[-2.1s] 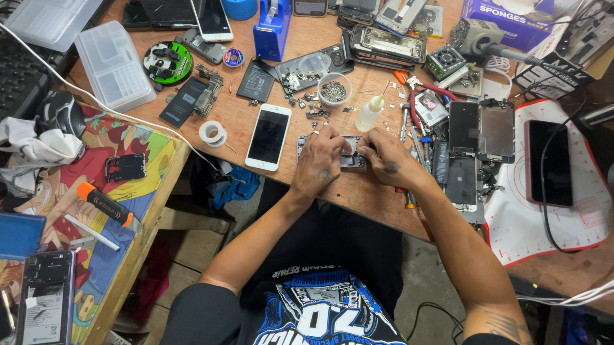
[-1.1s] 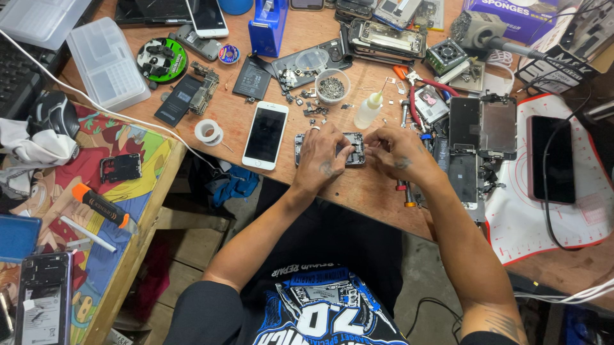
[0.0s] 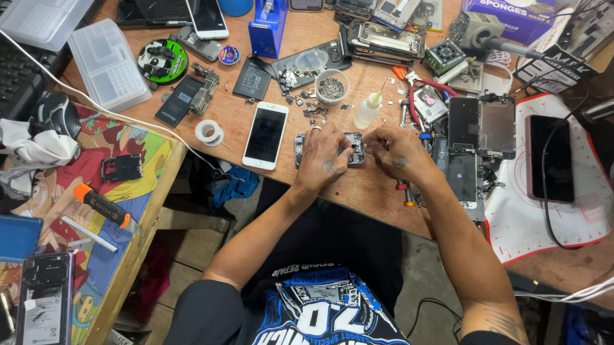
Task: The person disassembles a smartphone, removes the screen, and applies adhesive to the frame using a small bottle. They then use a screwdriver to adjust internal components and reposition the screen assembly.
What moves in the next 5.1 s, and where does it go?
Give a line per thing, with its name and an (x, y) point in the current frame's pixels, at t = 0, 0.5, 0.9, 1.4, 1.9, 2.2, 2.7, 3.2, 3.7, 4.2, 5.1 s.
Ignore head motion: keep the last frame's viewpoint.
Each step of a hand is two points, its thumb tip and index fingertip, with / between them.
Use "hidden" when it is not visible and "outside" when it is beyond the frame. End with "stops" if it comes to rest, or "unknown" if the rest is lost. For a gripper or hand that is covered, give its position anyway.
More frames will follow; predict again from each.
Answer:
slim metal tweezers: hidden hidden hidden hidden hidden hidden (443, 118) (397, 148) (394, 145) (394, 142) (397, 135)
right hand: (371, 145)/(367, 140) (372, 149)/(366, 140) (397, 130)/(403, 125) (442, 125)/(444, 120) (418, 161)/(428, 152) (419, 155)/(430, 155) (430, 129)/(445, 112) (381, 150)/(388, 145) (378, 148)/(385, 145) (378, 146)/(384, 143) (382, 139)/(386, 139)

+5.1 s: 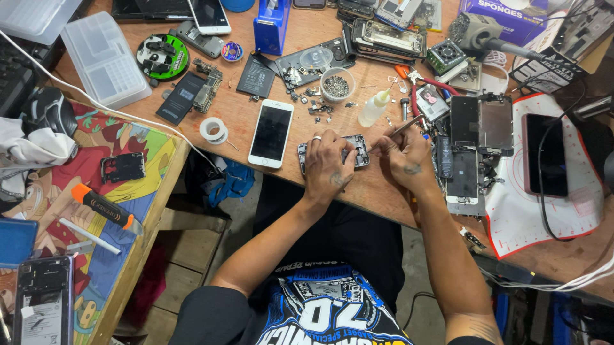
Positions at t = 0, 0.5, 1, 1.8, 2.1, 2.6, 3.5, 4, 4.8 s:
slim metal tweezers: (397, 132) (398, 135) (410, 129) (405, 132) (400, 135) (400, 134) (404, 135) (400, 137) (400, 138)
left hand: (357, 154)/(349, 152) (356, 154)/(349, 152) (358, 158)/(359, 155) (364, 159)/(361, 156) (355, 149)/(352, 147) (351, 140)/(351, 138) (359, 145)/(357, 142) (359, 148)/(357, 148) (358, 153)/(361, 143)

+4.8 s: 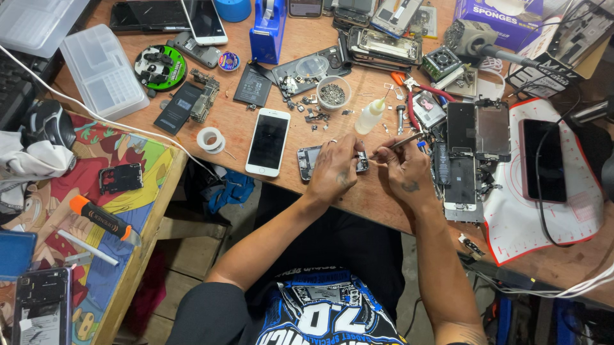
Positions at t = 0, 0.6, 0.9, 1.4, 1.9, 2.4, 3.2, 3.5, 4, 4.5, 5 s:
slim metal tweezers: (397, 145) (395, 146) (396, 146) (396, 163) (401, 162) (402, 158) (398, 168) (399, 167) (398, 168) (393, 180) (398, 173)
right hand: (382, 148)/(386, 146) (379, 151)/(383, 148) (379, 151)/(383, 147) (380, 163)/(385, 161) (383, 160)/(386, 159) (383, 158)/(386, 159) (380, 162)/(385, 166) (380, 159)/(386, 164) (380, 160)/(387, 164) (376, 169)/(381, 170) (381, 167)/(386, 169)

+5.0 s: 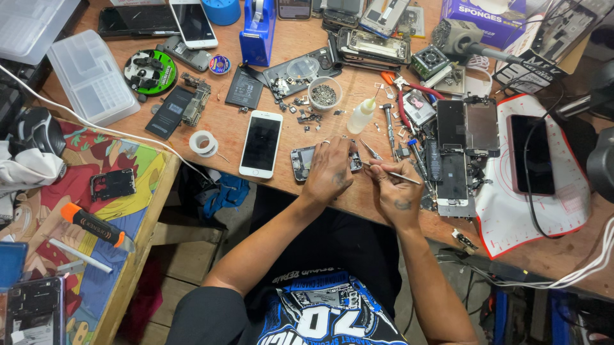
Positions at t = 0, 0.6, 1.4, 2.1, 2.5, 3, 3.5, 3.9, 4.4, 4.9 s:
slim metal tweezers: (391, 173) (393, 165) (392, 168) (392, 167) (392, 167) (391, 167) (392, 167) (392, 167) (392, 160) (387, 161)

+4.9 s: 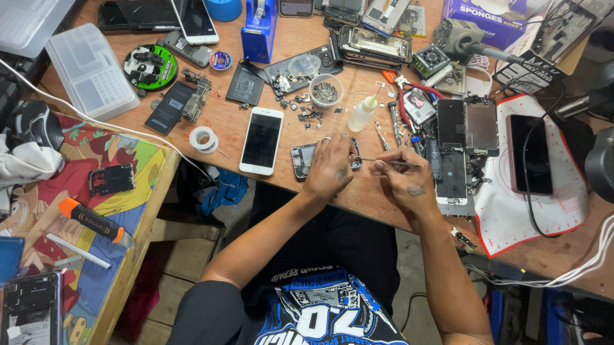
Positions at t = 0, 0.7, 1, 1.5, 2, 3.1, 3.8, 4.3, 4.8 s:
slim metal tweezers: (389, 162) (395, 143) (395, 143) (395, 144) (389, 144) (394, 143) (371, 143) (393, 141) (395, 141)
right hand: (378, 163)/(380, 158) (379, 148)/(382, 147) (380, 145)/(386, 140) (380, 149)/(386, 145) (373, 152)/(379, 148) (377, 146)/(381, 144) (361, 150)/(368, 147) (374, 147)/(380, 144) (377, 145)/(381, 142)

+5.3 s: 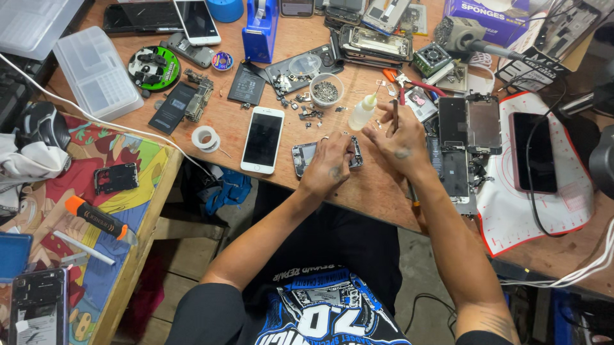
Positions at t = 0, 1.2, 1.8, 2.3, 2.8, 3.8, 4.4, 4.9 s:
slim metal tweezers: (395, 115) (370, 75) (416, 141) (403, 139) (400, 142) (416, 128) (367, 109) (366, 113)
small squeeze bottle with needle tip: (363, 112) (345, 87) (403, 135) (398, 137) (396, 136) (406, 126) (359, 105) (357, 108)
right hand: (365, 132)/(380, 106) (343, 88)/(348, 80) (407, 138)/(407, 119) (413, 142)/(403, 127) (410, 138)/(401, 125) (394, 131)/(412, 116) (346, 114)/(365, 95) (345, 119)/(368, 95)

